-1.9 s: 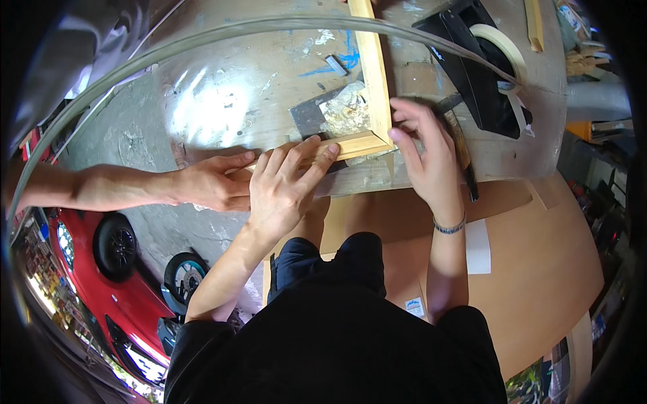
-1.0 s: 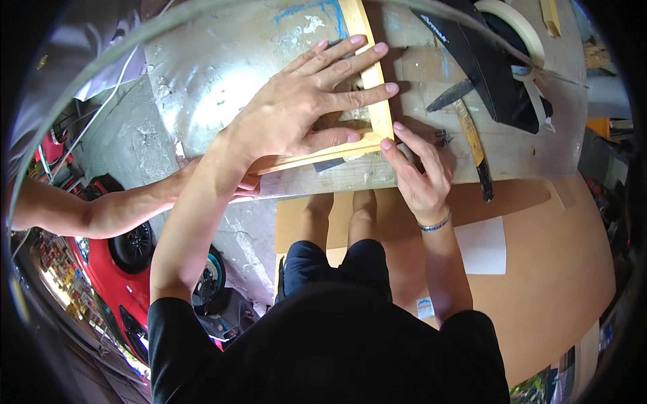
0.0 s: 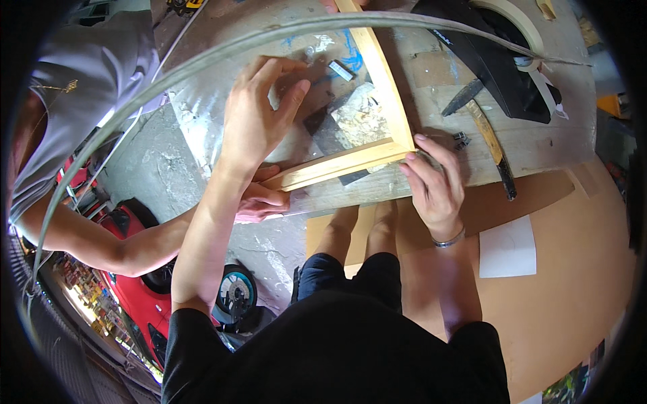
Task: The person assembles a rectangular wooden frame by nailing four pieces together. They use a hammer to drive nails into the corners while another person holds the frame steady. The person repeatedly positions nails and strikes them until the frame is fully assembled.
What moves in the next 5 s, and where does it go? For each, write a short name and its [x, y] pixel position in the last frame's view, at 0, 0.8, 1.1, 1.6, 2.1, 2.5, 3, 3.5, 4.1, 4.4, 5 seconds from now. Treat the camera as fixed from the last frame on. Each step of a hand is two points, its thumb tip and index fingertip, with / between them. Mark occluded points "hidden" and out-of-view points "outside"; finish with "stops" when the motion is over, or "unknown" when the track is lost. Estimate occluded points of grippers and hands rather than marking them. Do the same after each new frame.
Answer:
hammer with paint-stained wooden handle: [484, 127] [484, 127] [484, 127] [484, 127] [484, 127] [484, 127] [484, 127] [484, 127] [485, 152] [455, 173] [439, 176]
silver strip of frame nails: [341, 70] [430, 156] [461, 197] [487, 190] [513, 165] [518, 137] stops
small metal frame nail: hidden hidden hidden [482, 217] [508, 198] [523, 186] [447, 202] [424, 173] [394, 140] stops
left hand: [312, 90]/[312, 71] [410, 207]/[417, 199] [445, 221]/[451, 214] [474, 215]/[476, 210] [504, 174]/[512, 162] [518, 190]/[522, 176] [438, 208]/[440, 200] [380, 159]/[378, 154] [387, 151]/[385, 143] stops
right hand: [406, 164]/[410, 152] [419, 209]/[419, 189] [447, 222]/[453, 212] [476, 217]/[481, 207] [536, 171]/[531, 165] [523, 180]/[520, 178] [449, 198]/[446, 194] [490, 169]/[509, 153] [476, 201]/[472, 200] [456, 217]/[458, 215] [454, 217]/[460, 210]

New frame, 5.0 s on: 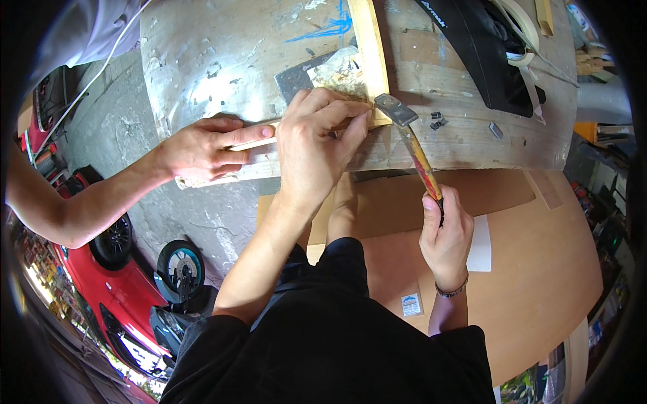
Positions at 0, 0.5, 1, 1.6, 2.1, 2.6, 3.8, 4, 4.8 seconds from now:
hammer with paint-stained wooden handle: [416, 149] [419, 150] [416, 152] [439, 148] [446, 170] [410, 154] [440, 177] [445, 153] [470, 121]
left hand: [361, 118]/[361, 108] [363, 118]/[361, 111] [365, 117]/[361, 110] [363, 121]/[359, 107] [340, 114]/[401, 79] [343, 115]/[399, 82] [344, 118]/[400, 83] [343, 115]/[398, 77] [366, 134]/[350, 98]
right hand: [423, 197]/[430, 191] [425, 198]/[432, 192] [428, 200]/[434, 196] [437, 203]/[438, 197] [429, 212]/[432, 204] [425, 205]/[428, 201] [413, 200]/[419, 200] [429, 200]/[428, 203] [397, 147]/[409, 127]

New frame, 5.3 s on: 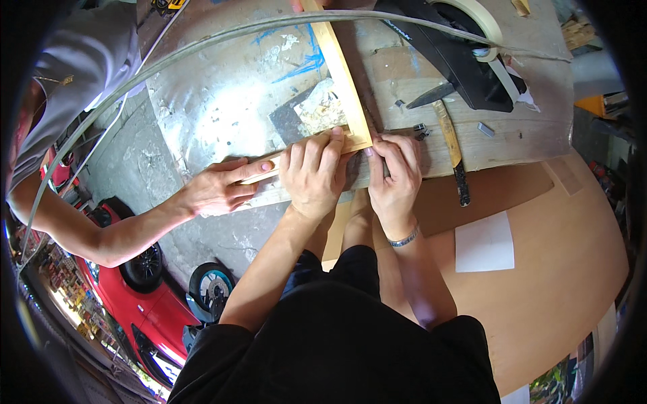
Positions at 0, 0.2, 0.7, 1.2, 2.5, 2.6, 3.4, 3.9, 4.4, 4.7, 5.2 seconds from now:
hammer with paint-stained wooden handle: [448, 131] [448, 131] [448, 131] [448, 131] [448, 131] [448, 131] [445, 130] [436, 137] [413, 166] [419, 163] [397, 171]
left hand: [342, 149]/[340, 134] [342, 151]/[346, 147] [372, 203]/[372, 198] [390, 184]/[389, 176] [343, 148]/[345, 137] [344, 145]/[345, 134] stops
right hand: [372, 150]/[372, 140] [434, 162]/[432, 147] [482, 133]/[489, 118] [423, 145]/[420, 134] [449, 167]/[457, 154] [450, 169]/[461, 155] [455, 166]/[467, 154] [445, 180]/[454, 166] [421, 202]/[427, 187] [423, 202]/[429, 187] [425, 203]/[433, 187]

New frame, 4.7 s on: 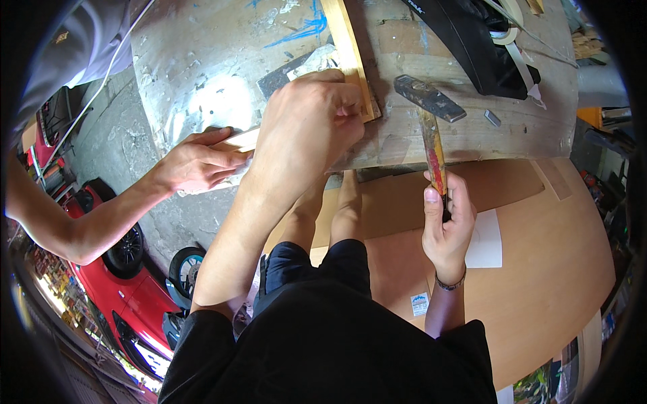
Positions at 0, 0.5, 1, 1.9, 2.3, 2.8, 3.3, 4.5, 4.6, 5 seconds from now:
hammer with paint-stained wooden handle: [432, 141] [409, 147] [404, 149] [422, 151] [412, 160] [391, 153] [451, 184] [397, 151] [393, 146] [413, 164]
left hand: [352, 117]/[343, 110] [348, 116]/[345, 109] [348, 116]/[347, 110] [358, 123]/[348, 97] [327, 116]/[379, 72] [340, 122]/[380, 79] stops
right hand: [425, 189]/[432, 174] [427, 190]/[438, 173] [428, 192]/[437, 173] [427, 203]/[436, 187] [427, 207]/[439, 185] [426, 201]/[433, 183] [434, 201]/[443, 181] [419, 190]/[425, 175] stops

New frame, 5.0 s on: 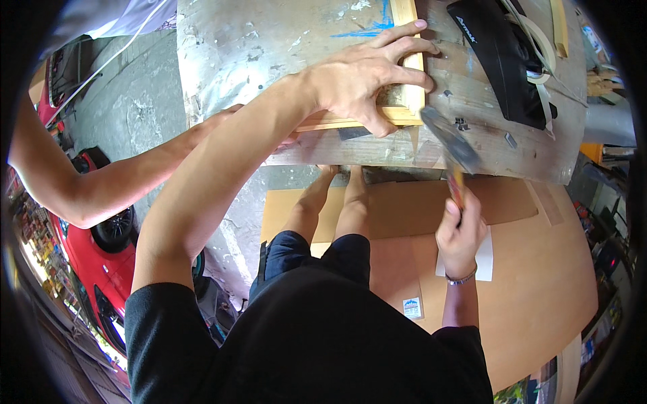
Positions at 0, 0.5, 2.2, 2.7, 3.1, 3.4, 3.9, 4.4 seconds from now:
hammer with paint-stained wooden handle: [454, 170] [485, 166] [449, 154] [460, 156] [460, 165] [463, 165] [467, 166] [461, 158]
small metal frame nail: hidden hidden [406, 200] [406, 112] stops
left hand: [386, 117]/[431, 90] [407, 110]/[439, 85] [400, 206]/[402, 198] [394, 125]/[398, 113] [397, 121]/[397, 113] [396, 121]/[395, 113] [395, 118]/[392, 110] [397, 116]/[397, 111]
right hand: [445, 194]/[452, 182] [472, 201]/[477, 193] [410, 199]/[408, 199] [425, 196]/[424, 189] [427, 203]/[425, 198] [428, 204]/[426, 198] [430, 203]/[430, 197] [437, 196]/[436, 186]

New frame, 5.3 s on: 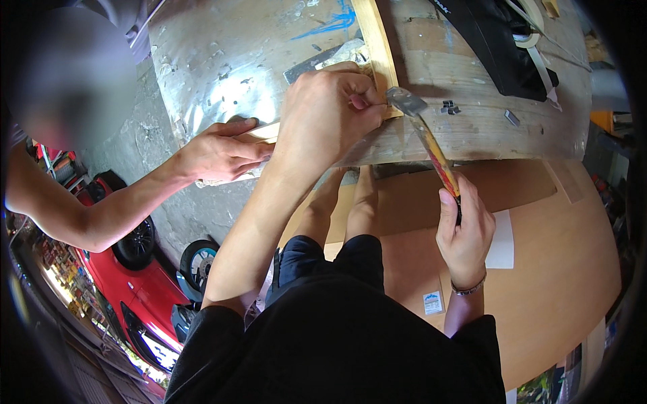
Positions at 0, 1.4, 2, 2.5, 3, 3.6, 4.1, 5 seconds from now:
hammer with paint-stained wooden handle: [430, 143] [434, 148] [461, 183] [432, 148] [423, 140] [443, 155] [587, 78] [542, 127]
left hand: [379, 111]/[372, 103] [371, 112]/[372, 86] [361, 116]/[404, 82] [363, 116]/[406, 85] [363, 115]/[407, 83] [364, 116]/[408, 83] [363, 126]/[405, 84] [272, 214]/[272, 213]
right hand: [441, 190]/[453, 174] [440, 198]/[451, 183] [450, 207]/[459, 191] [443, 193]/[452, 181] [442, 189]/[448, 181] [444, 191]/[454, 186] [537, 171]/[515, 146] [561, 79]/[566, 60]

